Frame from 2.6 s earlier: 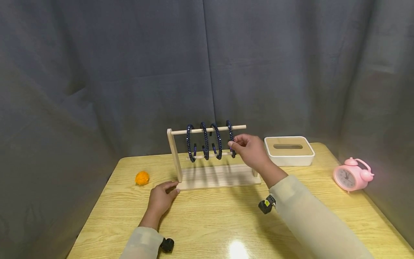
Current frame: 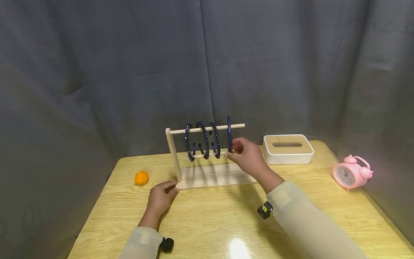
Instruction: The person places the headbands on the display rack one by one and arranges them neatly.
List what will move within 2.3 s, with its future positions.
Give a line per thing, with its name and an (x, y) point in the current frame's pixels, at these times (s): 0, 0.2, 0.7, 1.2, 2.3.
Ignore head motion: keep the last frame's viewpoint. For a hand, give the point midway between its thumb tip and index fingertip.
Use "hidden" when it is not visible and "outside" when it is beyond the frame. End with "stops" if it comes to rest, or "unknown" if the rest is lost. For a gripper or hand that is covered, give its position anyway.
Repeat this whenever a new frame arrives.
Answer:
right hand: (229, 148) (229, 150) (233, 143) (230, 135) (229, 135)

